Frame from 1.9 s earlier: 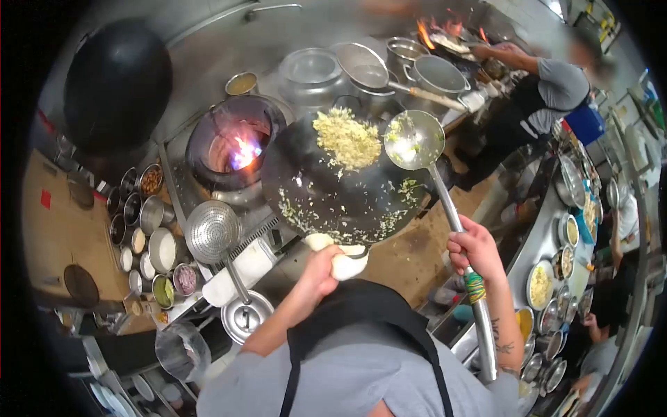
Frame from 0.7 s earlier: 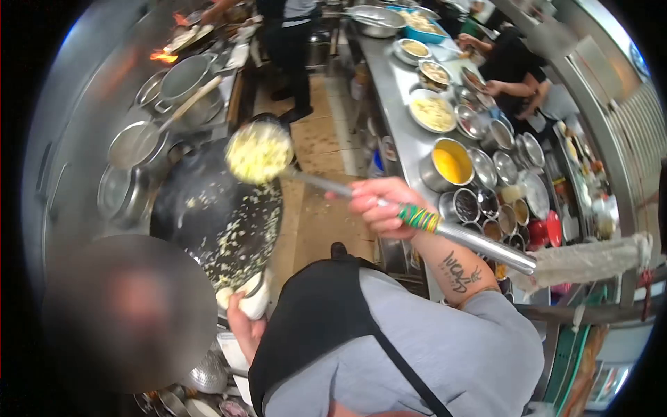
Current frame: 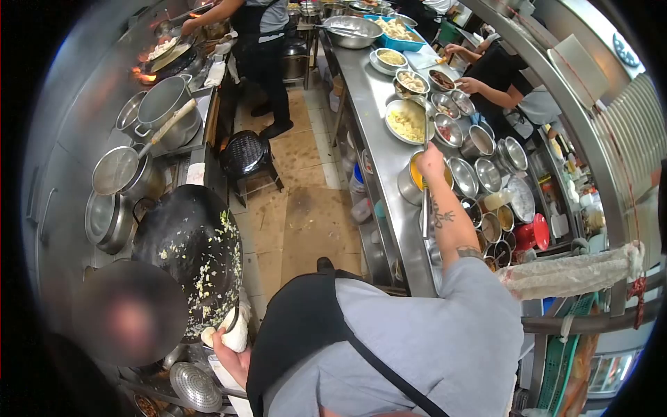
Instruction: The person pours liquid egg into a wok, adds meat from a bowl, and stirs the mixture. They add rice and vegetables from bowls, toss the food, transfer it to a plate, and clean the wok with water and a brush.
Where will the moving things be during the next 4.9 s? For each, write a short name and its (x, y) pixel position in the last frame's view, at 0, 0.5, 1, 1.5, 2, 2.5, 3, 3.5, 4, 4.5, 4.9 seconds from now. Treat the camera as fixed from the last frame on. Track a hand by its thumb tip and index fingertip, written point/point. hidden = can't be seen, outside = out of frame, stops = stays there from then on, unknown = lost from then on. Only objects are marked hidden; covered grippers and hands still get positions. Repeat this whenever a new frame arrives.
black wok: (190, 255) (168, 261) (173, 266) (173, 225) (186, 270) (186, 266) (189, 261) (177, 259) (120, 358) (126, 408) outside
long steel ladle with green band: (427, 141) (330, 130) (209, 211) (297, 189) (267, 298) (250, 282) (359, 306) (372, 294) (181, 354) (100, 380) (92, 381)
folded white cloth: (229, 333) (231, 305) (239, 319) (219, 313) (213, 327) (205, 328) (202, 321) (192, 315) (167, 378) outside outside
left hand: (222, 328)/(226, 318) (211, 298)/(212, 287) (232, 317)/(230, 308) (220, 313)/(210, 296) (210, 322)/(206, 307) (204, 327)/(199, 307) (199, 319)/(198, 301) (187, 311)/(189, 298) (165, 379)/(161, 368) outside/(156, 416) outside
right hand: (425, 156)/(429, 146) (343, 165)/(339, 144) (242, 229)/(223, 207) (345, 210)/(321, 194) (313, 317)/(300, 305) (292, 309)/(283, 292) (388, 338)/(386, 325) (395, 320)/(395, 308) (222, 389)/(213, 363) (135, 400)/(130, 392) (99, 375)/(98, 372)

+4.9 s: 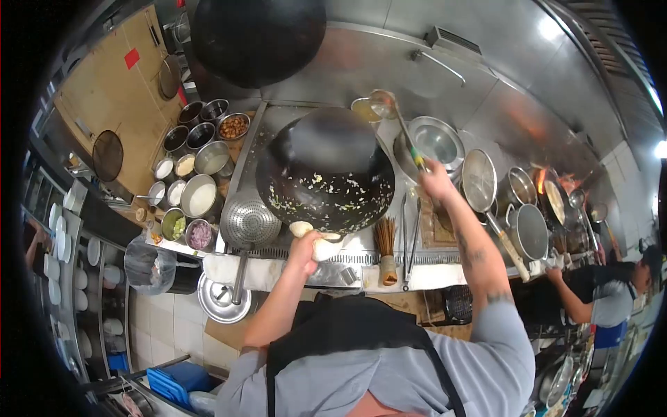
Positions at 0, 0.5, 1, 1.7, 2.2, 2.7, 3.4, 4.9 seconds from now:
black wok: (325, 173) (323, 147) stops
long steel ladle with green band: (406, 138) (396, 132) (452, 153) (432, 173) (368, 202) (442, 139) (455, 152) (287, 118)
folded white cloth: (318, 241) (282, 291) (277, 258) (307, 233) (309, 246) (320, 205) (318, 257) (308, 257)
bamboo wok brush: (387, 250) (387, 250) (387, 250) (387, 250) (387, 250) (387, 250) (387, 250) (341, 145)
left hand: (321, 233)/(323, 229) (268, 283)/(278, 274) (271, 267)/(275, 250) (299, 220)/(309, 220) (302, 232)/(311, 232) (318, 192)/(324, 198) (316, 268)/(298, 239) (284, 91)/(284, 90)
right hand: (421, 177)/(417, 169) (402, 150)/(401, 150) (439, 179)/(442, 180) (476, 221)/(456, 209) (429, 253)/(412, 241) (438, 187)/(439, 177) (478, 176)/(466, 172) (350, 160)/(352, 151)

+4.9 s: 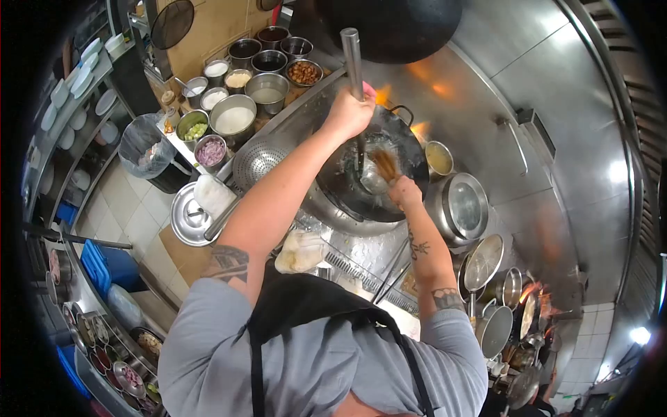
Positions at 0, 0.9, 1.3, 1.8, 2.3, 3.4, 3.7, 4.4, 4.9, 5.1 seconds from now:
long steel ladle with green band: (361, 125) (376, 133) (374, 166) (336, 177) (323, 180) (325, 170) (321, 150) (332, 128) (416, 253) (401, 265)
bamboo wok brush: (388, 170) (402, 174) (399, 176) (413, 198) (387, 170) (438, 207) (496, 187) (525, 197) (412, 328) (401, 347)
left hand: (372, 100)/(372, 98) (392, 126)/(397, 119) (369, 175)/(374, 149) (292, 194)/(309, 175) (280, 194)/(299, 177) (272, 184)/(269, 177) (264, 166)/(257, 164) (290, 160)/(279, 163) (386, 264)/(379, 261) (404, 268)/(397, 268)
right hand: (390, 190)/(395, 183) (408, 194)/(409, 186) (405, 192)/(406, 191) (424, 211)/(425, 206) (408, 196)/(406, 187) (436, 236)/(444, 220) (478, 237)/(499, 218) (506, 249)/(514, 222) (405, 344)/(405, 339) (393, 360)/(396, 357)

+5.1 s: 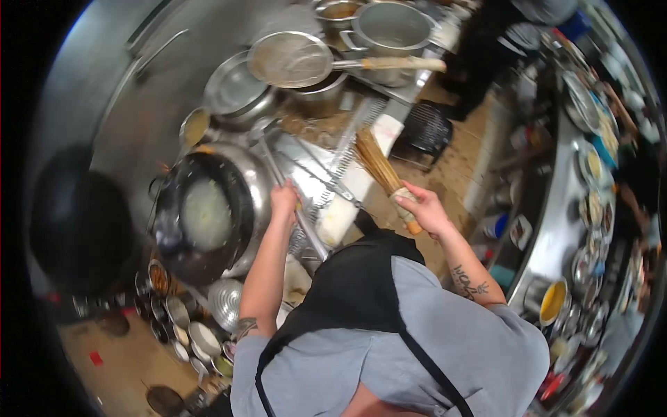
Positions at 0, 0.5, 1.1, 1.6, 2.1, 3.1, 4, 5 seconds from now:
black wok: (203, 217) (203, 217) (203, 217) (203, 217) (203, 217) (203, 248) (189, 233) (205, 231)
long steel ladle with green band: (283, 186) (312, 162) stops
folded white cloth: (295, 281) (293, 279) (290, 277) (295, 269) (265, 281) (245, 312) (222, 327) (246, 289)
bamboo wok brush: (387, 179) (393, 190) (205, 233) (233, 213) (249, 156) (234, 251) (220, 286) (302, 195)
left hand: (289, 178)/(291, 185) (317, 179)/(313, 178) (290, 295)/(273, 297) (296, 286)/(277, 283) (253, 302)/(255, 276) (236, 308)/(235, 303) (222, 321)/(212, 314) (233, 287)/(235, 281)
right hand: (399, 200)/(402, 184) (399, 225)/(402, 199) (195, 234)/(196, 228) (218, 215)/(216, 206) (257, 171)/(254, 156) (263, 261)/(253, 241) (230, 287)/(226, 281) (356, 188)/(355, 176)

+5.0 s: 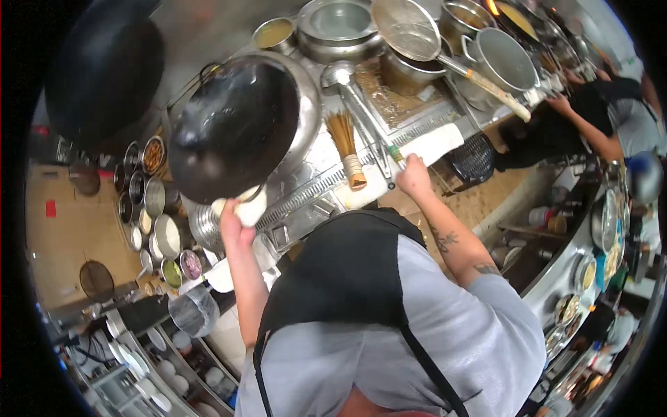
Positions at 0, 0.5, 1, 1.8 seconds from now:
long steel ladle with green band: (370, 123) (369, 71) (348, 32) (348, 15)
folded white cloth: (245, 207) (252, 212) (256, 253) (259, 253)
left hand: (236, 199)/(240, 193) (234, 210)/(245, 199) (253, 262)/(252, 247) (252, 263)/(254, 244)
right hand: (402, 171)/(407, 161) (386, 142)/(388, 142) (340, 32)/(348, 32) (345, 40)/(345, 45)

